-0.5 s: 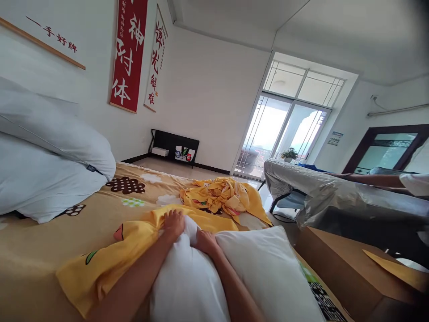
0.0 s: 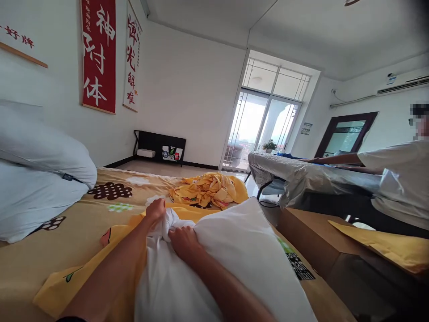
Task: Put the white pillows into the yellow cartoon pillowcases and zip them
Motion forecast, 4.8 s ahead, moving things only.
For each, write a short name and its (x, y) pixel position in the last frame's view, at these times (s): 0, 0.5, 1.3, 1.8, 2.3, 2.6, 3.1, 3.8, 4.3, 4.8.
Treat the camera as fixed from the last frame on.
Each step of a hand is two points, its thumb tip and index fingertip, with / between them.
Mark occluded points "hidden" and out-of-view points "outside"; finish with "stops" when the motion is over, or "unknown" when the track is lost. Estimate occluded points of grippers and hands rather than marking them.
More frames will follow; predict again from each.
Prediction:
white pillow: (225, 255) (221, 253) (224, 259) (225, 266) (231, 241) (234, 227) (256, 227) (264, 236) (245, 243) (239, 239)
yellow cartoon pillowcase: (111, 255) (108, 252) (117, 254) (133, 244) (154, 225) (159, 221) (174, 237) (183, 245) (163, 215) (160, 205)
left hand: (168, 209)/(164, 208) (170, 211)/(166, 210) (188, 210)/(188, 212) (184, 200)/(183, 201) (187, 223)/(188, 225) (189, 237)/(190, 240) (211, 285)/(211, 283) (166, 221)/(163, 212) (143, 172)/(138, 170) (137, 169)/(131, 180)
right hand: (175, 237)/(172, 239) (169, 245)/(168, 247) (168, 249)/(167, 251) (191, 204)/(190, 204) unknown

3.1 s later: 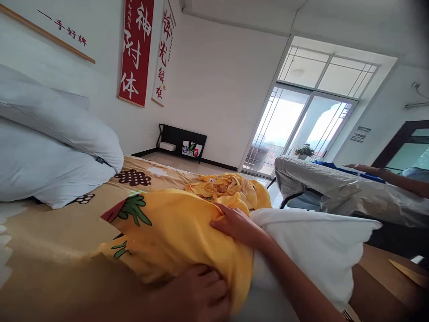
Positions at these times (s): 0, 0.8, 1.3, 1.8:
white pillow: (288, 250) (305, 270) (276, 273) (264, 261)
yellow cartoon pillowcase: (184, 237) (194, 251) (176, 213) (174, 201)
left hand: (222, 307)/(222, 304) (178, 220)/(176, 208) (159, 162)/(154, 160) (154, 159)/(149, 170)
right hand: (211, 220)/(213, 202) (223, 215)/(223, 226) (234, 180)/(239, 193) (244, 184)/(237, 182)

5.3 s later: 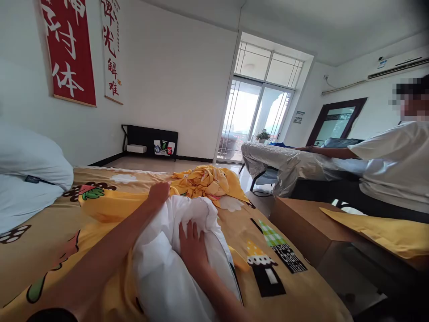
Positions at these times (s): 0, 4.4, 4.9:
white pillow: (178, 259) (169, 266) (173, 262)
yellow cartoon pillowcase: (111, 228) (178, 205) (173, 195)
left hand: (169, 188)/(169, 189) (123, 154)/(130, 157) unknown
right hand: (175, 248)/(180, 224) (229, 172)/(228, 173) (247, 269)/(238, 241)

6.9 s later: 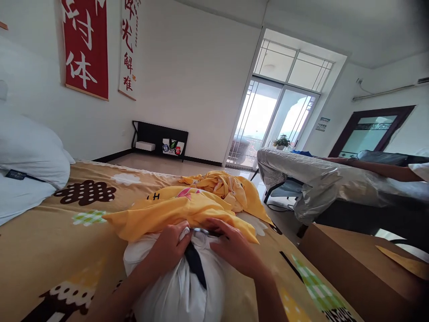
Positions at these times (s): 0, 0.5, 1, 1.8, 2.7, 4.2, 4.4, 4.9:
white pillow: (181, 273) (182, 279) (183, 285) (181, 270) (184, 279) (182, 251) (170, 251) (176, 250)
left hand: (194, 232)/(192, 241) (204, 237)/(201, 236) (193, 256)/(195, 252) (193, 229)/(187, 237) (203, 250)/(194, 254) (108, 189)/(111, 201) (98, 191)/(101, 201) (90, 189)/(94, 199)
right hand: (208, 243)/(201, 223) (206, 229)/(206, 224) (207, 231)/(205, 229) (218, 235)/(218, 238) (217, 241)/(222, 247) (268, 225)/(273, 220) (249, 263)/(249, 246) (247, 228)/(244, 224)

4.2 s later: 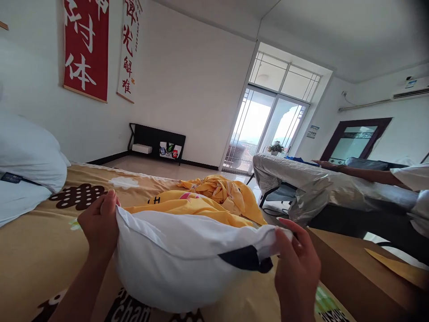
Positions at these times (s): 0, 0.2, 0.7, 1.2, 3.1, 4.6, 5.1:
white pillow: (184, 255) (172, 256) (176, 256) (168, 257) (161, 269) (180, 268) (192, 252)
yellow cartoon pillowcase: (188, 206) (188, 206) (188, 206) (188, 206) (185, 221) (151, 219) (183, 210)
left hand: (115, 194)/(118, 205) (104, 195)/(108, 205) (96, 193)/(100, 203) (90, 193)/(94, 202) (155, 239)/(159, 234) (172, 228)/(181, 233) (153, 215)/(161, 214)
right hand: (270, 229)/(273, 224) (256, 265)/(255, 249) (250, 232)/(246, 228) unknown

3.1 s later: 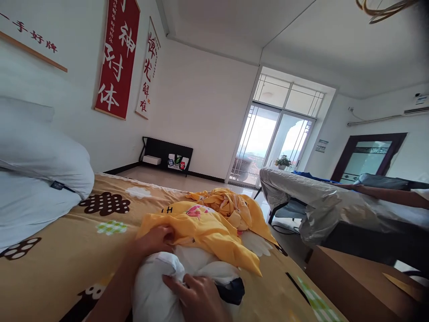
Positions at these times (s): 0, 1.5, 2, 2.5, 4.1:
white pillow: (178, 273) (193, 274) (202, 261) hidden (170, 264)
yellow cartoon pillowcase: (198, 231) (173, 224) (197, 219) (195, 219) (157, 224)
left hand: (171, 246)/(173, 242) (189, 234)/(196, 238) (171, 223)/(178, 222) (197, 247)/(205, 247) (174, 218)/(177, 215)
right hand: (179, 295)/(163, 278) (187, 245)/(185, 239) (219, 246)/(215, 237) unknown

